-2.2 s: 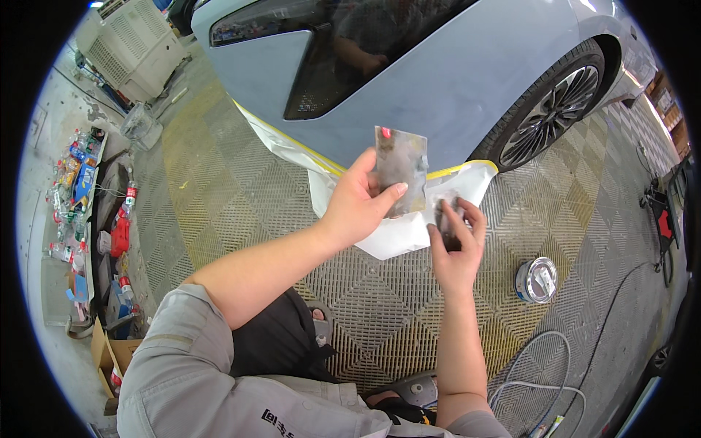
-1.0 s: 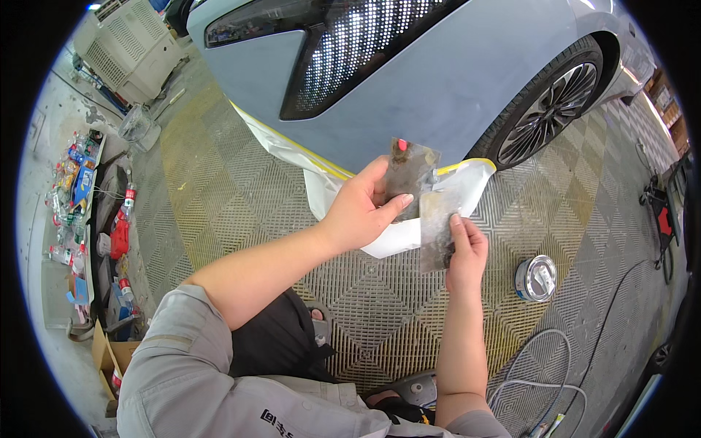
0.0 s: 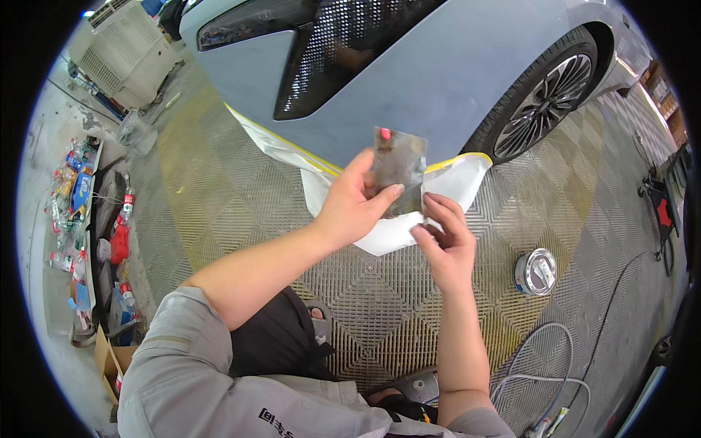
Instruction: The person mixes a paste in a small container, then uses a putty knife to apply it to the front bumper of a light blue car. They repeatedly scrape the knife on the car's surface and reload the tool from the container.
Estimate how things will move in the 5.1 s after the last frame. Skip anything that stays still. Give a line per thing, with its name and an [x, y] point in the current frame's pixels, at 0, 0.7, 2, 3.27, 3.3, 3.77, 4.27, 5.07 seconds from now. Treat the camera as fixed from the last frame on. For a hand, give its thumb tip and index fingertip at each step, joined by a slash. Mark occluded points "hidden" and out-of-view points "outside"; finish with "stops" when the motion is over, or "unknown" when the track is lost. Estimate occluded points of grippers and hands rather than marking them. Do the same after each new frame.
metal scraper with red dab: [399, 171] [390, 165] [382, 162] [358, 147] [357, 147] [328, 163] [314, 168] [313, 169]
plain metal scraper: [430, 214] [417, 229] [441, 217] [407, 213] [413, 213] [435, 182] [433, 155] [421, 157]
left hand: [397, 184]/[393, 157] [395, 185]/[390, 154] [388, 177]/[381, 147] [367, 168]/[360, 136] [365, 169]/[358, 136] [329, 182]/[320, 139] [313, 184]/[304, 139] [314, 187]/[306, 141]
right hand: [414, 231]/[426, 201] [438, 211]/[428, 225] [442, 215]/[440, 197] [399, 222]/[401, 200] [406, 216]/[408, 195] [446, 166]/[440, 157] [435, 157]/[435, 149] [413, 157]/[427, 148]

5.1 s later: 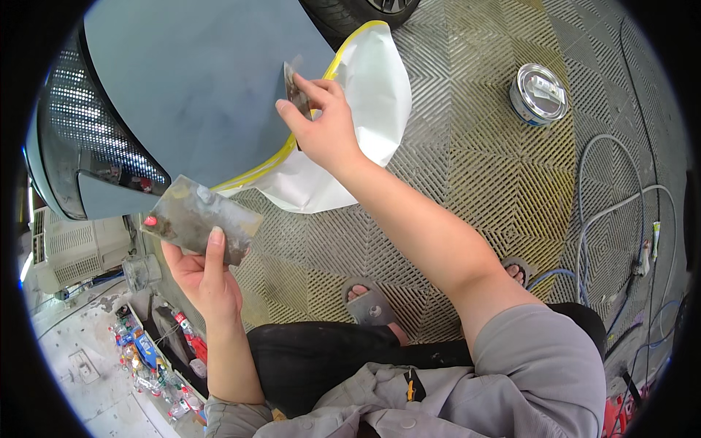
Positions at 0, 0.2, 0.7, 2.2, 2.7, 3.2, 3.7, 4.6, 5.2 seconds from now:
metal scraper with red dab: [203, 220] [202, 219] [203, 218] [195, 207] [195, 208] [196, 207] [198, 205] [188, 234] [189, 246]
plain metal scraper: [296, 93] [306, 82] [297, 97] [296, 103] [298, 93] [299, 89] [318, 74] [336, 44] [325, 51]
left hand: [215, 234]/[178, 207] [214, 234]/[178, 206] [215, 233]/[178, 204] [205, 217]/[175, 191] [202, 218]/[177, 192] [202, 219]/[177, 192] [206, 215]/[179, 189] [193, 247]/[168, 221] [194, 259]/[166, 234]
right hand: [283, 104]/[297, 79] [299, 98]/[306, 75] [287, 114]/[293, 83] [290, 117]/[294, 88] [290, 106]/[294, 79] [293, 100]/[296, 75] [309, 85]/[316, 65] [329, 47]/[336, 30] [320, 48]/[329, 27]

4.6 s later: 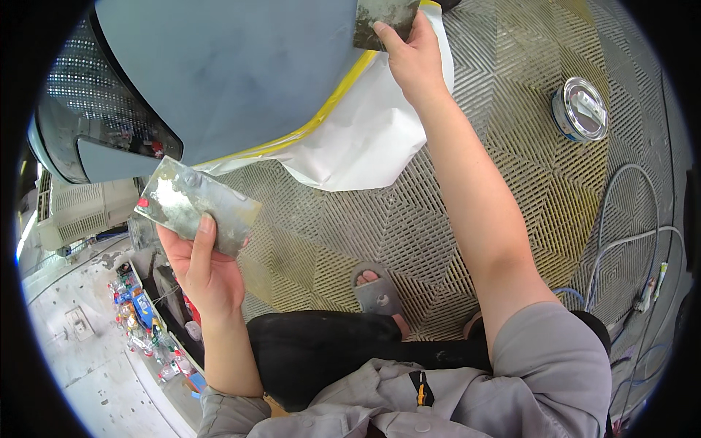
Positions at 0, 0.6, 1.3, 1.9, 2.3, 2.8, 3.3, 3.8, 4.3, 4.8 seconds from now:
metal scraper with red dab: [198, 206] [199, 220] [192, 230] [188, 240] [187, 242] [189, 244] [190, 247] [188, 250] stops
plain metal scraper: [386, 18] [373, 23] [412, 30] [391, 46] stops
left hand: [203, 221]/[177, 190] [203, 234]/[174, 204] [195, 244]/[164, 216] [191, 254]/[163, 223] [189, 257]/[158, 226] [193, 257]/[161, 227] [193, 260]/[164, 232] [188, 261]/[157, 236] stops
right hand: [378, 19]/[386, 3] [369, 19]/outside [387, 32]/[399, 26] [363, 44]/[365, 42] [361, 43]/[366, 41] [358, 44]/[361, 42] stops

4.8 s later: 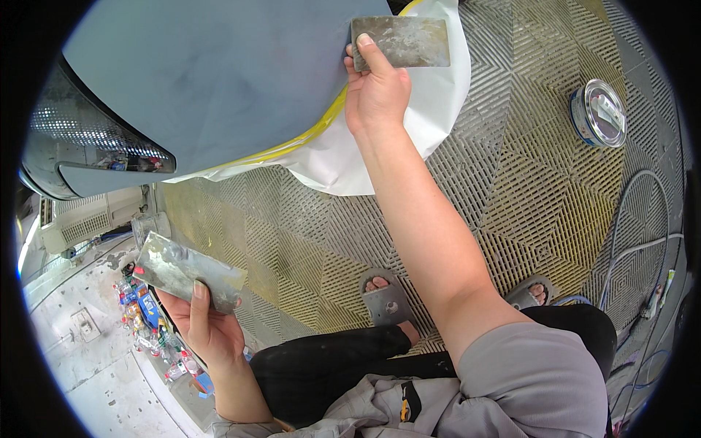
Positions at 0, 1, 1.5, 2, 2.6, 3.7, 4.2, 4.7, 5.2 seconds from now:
metal scraper with red dab: [191, 272] [187, 265] [198, 253] [203, 246] [210, 239] [330, 153] [314, 147] [314, 155] [436, 161]
plain metal scraper: [400, 43] [419, 34] [380, 13] [375, 20] outside [371, 104] [396, 95] [377, 120] [463, 126]
left hand: [190, 284]/[159, 257] [190, 282]/[157, 251] [205, 272]/[167, 235] [212, 268]/[171, 228] [219, 262]/[187, 217] [329, 164]/[336, 125] [312, 156]/[317, 118] [312, 166]/[316, 128] [436, 168]/[446, 137]
right hand: [364, 37]/[366, 37] [394, 41]/[393, 38] [379, 33]/[381, 25] [375, 38]/[378, 27] [362, 39]/[359, 26] [387, 120]/[377, 141] [405, 107]/[409, 129] [381, 131]/[390, 156] [558, 153]/[542, 162]

